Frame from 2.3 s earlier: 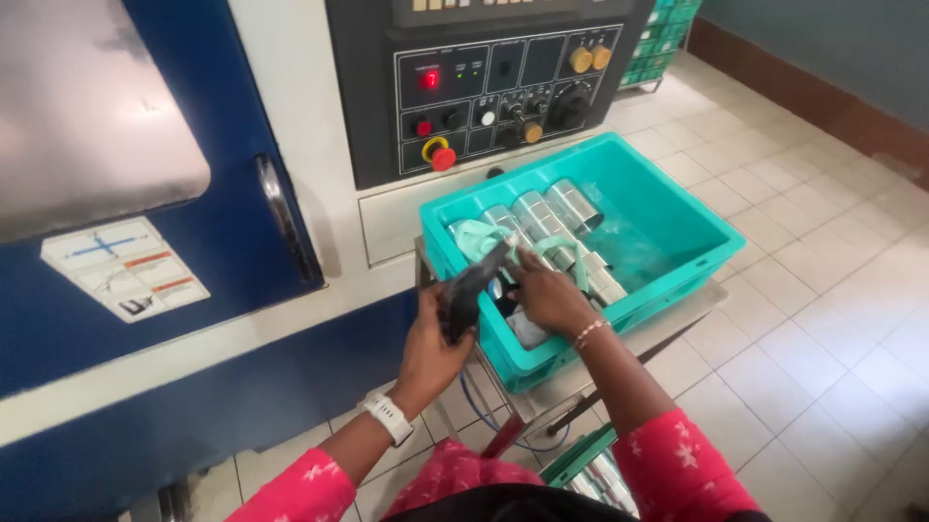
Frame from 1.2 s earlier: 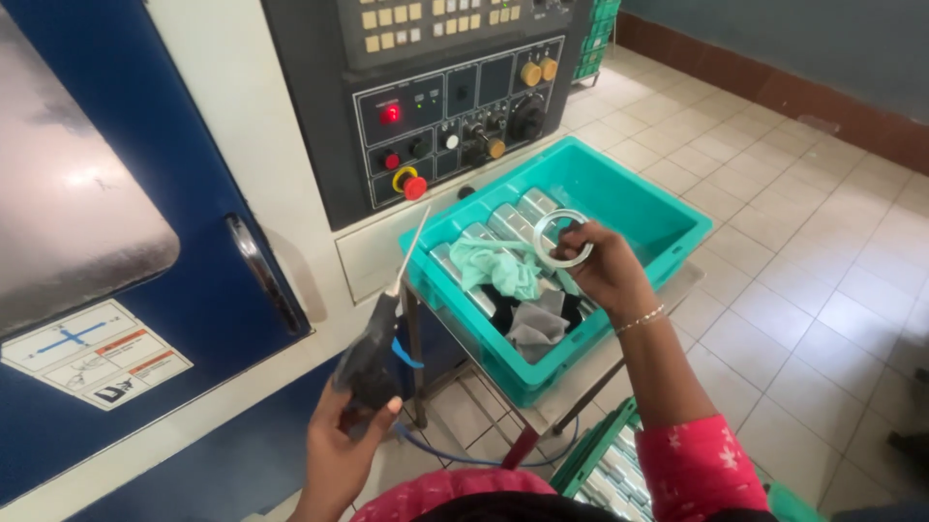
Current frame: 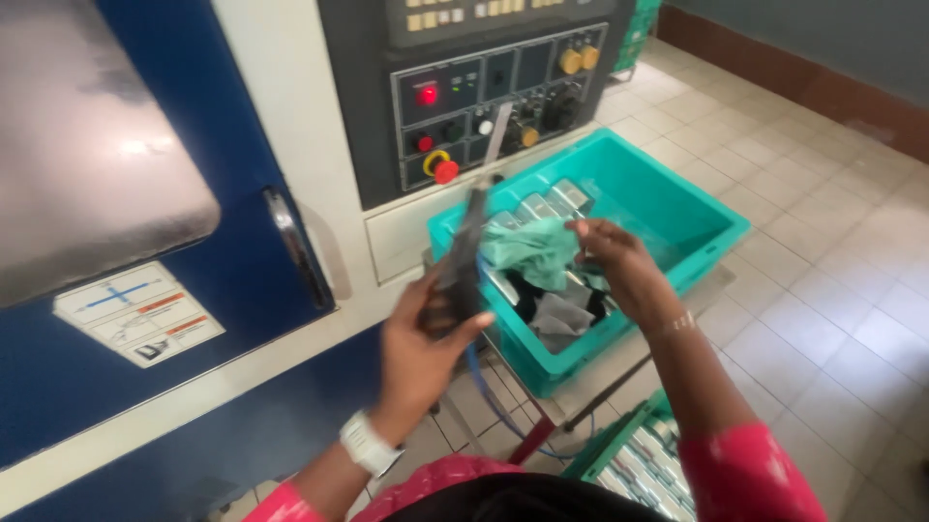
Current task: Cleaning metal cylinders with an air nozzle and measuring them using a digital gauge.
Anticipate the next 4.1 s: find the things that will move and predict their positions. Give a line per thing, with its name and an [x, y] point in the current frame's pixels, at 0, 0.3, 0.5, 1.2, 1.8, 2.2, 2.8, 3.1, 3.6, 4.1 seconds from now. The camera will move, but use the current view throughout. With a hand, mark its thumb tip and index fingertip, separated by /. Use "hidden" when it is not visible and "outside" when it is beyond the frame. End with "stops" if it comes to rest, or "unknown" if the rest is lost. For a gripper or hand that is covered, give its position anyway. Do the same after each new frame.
black air blow gun with blue trigger: [460, 276] [549, 246] [580, 248] [595, 320] [220, 291] [49, 257] [89, 244] [181, 264] [222, 253] [191, 275]
shiny metal ring cylinder: hidden hidden hidden hidden hidden outside outside outside [103, 247] [89, 301]
blue sliding machine door with window: [123, 210] [123, 210] [123, 210] outside outside outside outside stops
left hand: [489, 322]/[451, 260] [557, 286]/[532, 241] [552, 311]/[549, 256] [348, 237]/[338, 241] outside outside outside outside [109, 242]/[90, 244] [97, 304]/[96, 292]
right hand: [579, 230]/[569, 228] [566, 241]/[542, 237] [547, 261]/[548, 265] [569, 342]/[566, 330] [209, 331]/[238, 319] [30, 284]/[86, 276] [79, 269]/[126, 276] [178, 283]/[209, 296] [217, 276]/[262, 288] [194, 294]/[223, 305]

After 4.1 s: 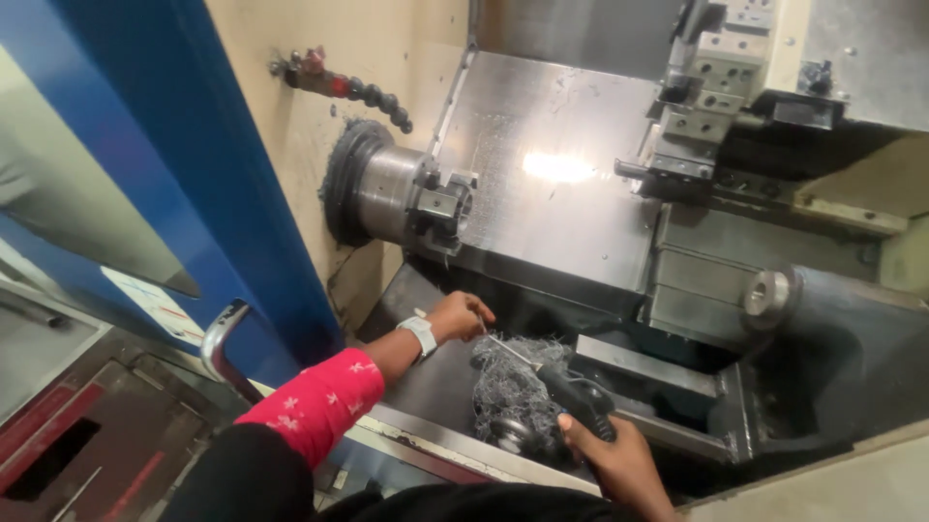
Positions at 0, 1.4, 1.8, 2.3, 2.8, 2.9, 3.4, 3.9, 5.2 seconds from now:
black air blow gun with blue trigger: [572, 394] [524, 259] [523, 259] [524, 261] [489, 280] [447, 299] [415, 337] [305, 362] [175, 301]
shiny metal ring cylinder: hidden hidden hidden hidden hidden hidden [489, 319] [497, 228] [456, 210]
shiny metal ring cylinder: [476, 322] [377, 382] [384, 387] [399, 383] [476, 350] [469, 349] [423, 347] [360, 345] [277, 311]
left hand: [477, 326]/[482, 315] [394, 362]/[401, 356] [395, 367]/[403, 364] [413, 363]/[419, 362] [507, 382]/[477, 331] [504, 382]/[493, 348] [428, 364]/[434, 354] [348, 414]/[374, 366] [246, 364]/[251, 308]
right hand: [565, 421]/[573, 444] [513, 270]/[529, 297] [512, 275]/[530, 297] [510, 279]/[529, 301] [467, 304]/[480, 318] [450, 322]/[463, 315] [495, 286]/[486, 290] [488, 228]/[504, 221] [454, 219]/[466, 204]

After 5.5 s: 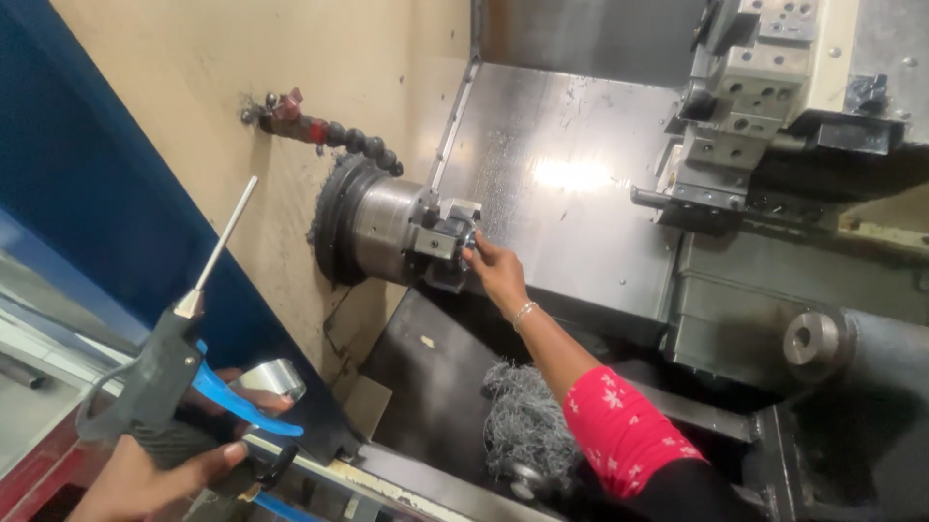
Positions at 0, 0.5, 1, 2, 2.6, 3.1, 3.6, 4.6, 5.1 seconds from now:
black air blow gun with blue trigger: [157, 387] [205, 386] [275, 431] outside outside outside outside outside outside
shiny metal ring cylinder: [271, 384] [304, 384] [334, 435] hidden outside outside outside outside outside
blue sliding machine door with window: [80, 276] [52, 274] [5, 301] [370, 479] [584, 520] stops
left hand: [236, 457]/[224, 414] [272, 453]/[273, 414] [307, 500]/[308, 459] outside outside outside outside outside outside
right hand: [463, 252]/[477, 233] [466, 249]/[479, 236] [474, 252]/[486, 241] outside outside outside outside outside outside

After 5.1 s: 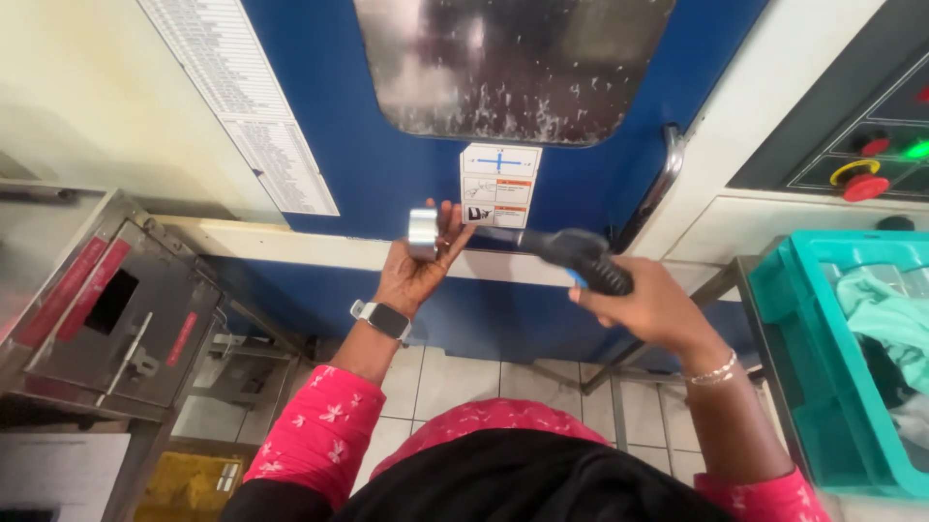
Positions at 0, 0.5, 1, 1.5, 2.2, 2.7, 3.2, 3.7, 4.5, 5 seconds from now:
black air blow gun with blue trigger: [575, 255] [600, 307] [611, 341] [642, 346] [673, 378] [860, 330] hidden hidden hidden hidden
shiny metal ring cylinder: [424, 233] [456, 276] [439, 296] [468, 301] [515, 320] [342, 365] outside outside outside outside
left hand: [425, 218]/[429, 203] [454, 268]/[462, 248] [442, 300]/[428, 263] [456, 295]/[470, 267] [520, 307]/[520, 289] [336, 355]/[330, 336] outside/[125, 468] outside outside outside
right hand: [572, 300]/[592, 308] [598, 349]/[617, 356] [617, 382]/[627, 382] [649, 389]/[660, 390] [679, 429]/[685, 423] [787, 322]/[873, 335] outside/[186, 441] outside outside outside

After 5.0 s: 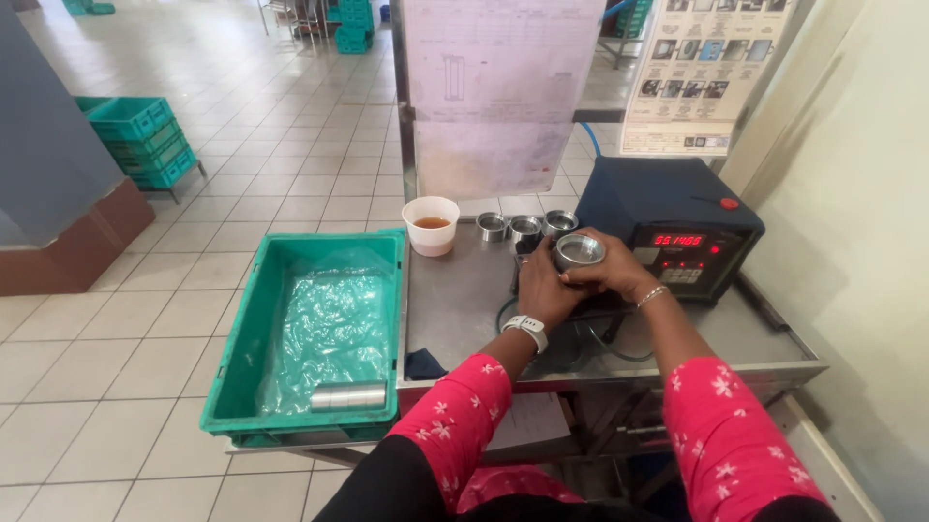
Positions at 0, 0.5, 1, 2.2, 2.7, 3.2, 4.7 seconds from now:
left hand: [596, 288]/[548, 234] [601, 290]/[548, 233] [595, 286]/[551, 232] [601, 289]/[562, 249] [605, 293]/[560, 249] [615, 279]/[563, 233] outside
right hand: [564, 276]/[567, 242] [573, 281]/[568, 243] [580, 260]/[587, 249] [604, 256]/[599, 256] [625, 508]/[608, 443] outside unknown

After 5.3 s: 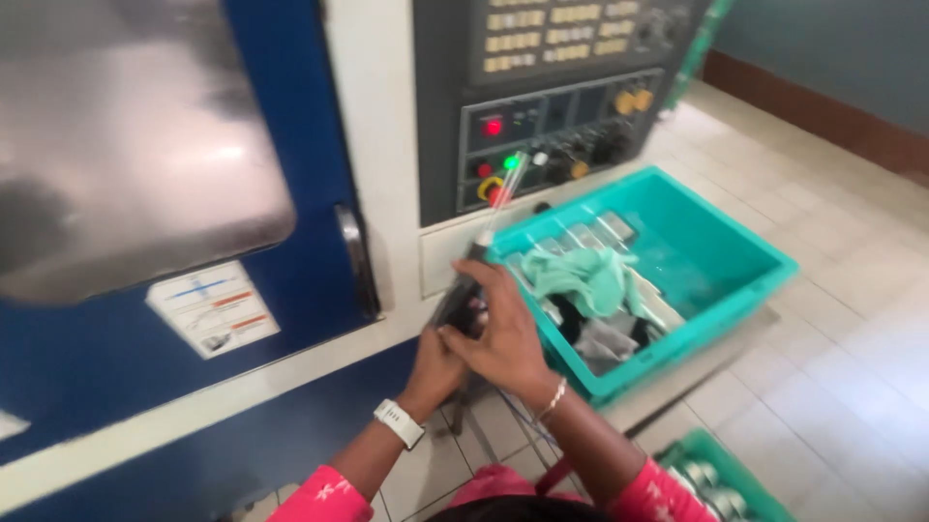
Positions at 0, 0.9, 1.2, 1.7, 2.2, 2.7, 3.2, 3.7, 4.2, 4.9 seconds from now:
black air blow gun with blue trigger: [464, 293] [402, 312] [418, 310] [426, 302] [455, 302] [446, 296] [592, 242] [684, 290] [628, 271] [500, 225]
shiny metal ring cylinder: [621, 226] [651, 254] [637, 250] [601, 242] [596, 283] [603, 270] hidden hidden hidden [439, 260]
blue sliding machine door with window: [167, 203] [167, 203] [167, 203] [167, 203] [167, 203] [167, 203] [167, 203] [160, 206] [157, 221] outside
left hand: [489, 339]/[480, 306] [435, 344]/[435, 326] [446, 350]/[445, 327] [453, 338]/[451, 317] [477, 340]/[478, 317] [469, 336]/[463, 319] [585, 298]/[567, 246] [412, 262]/[397, 228] [378, 270]/[374, 262] [51, 347]/[45, 345]
right hand: [456, 326]/[477, 259] [655, 233]/[650, 228] [678, 221]/[707, 224] [614, 229]/[606, 227] [602, 274]/[620, 260] [598, 278]/[607, 255] [613, 267]/[593, 261] [657, 303]/[642, 299] unknown

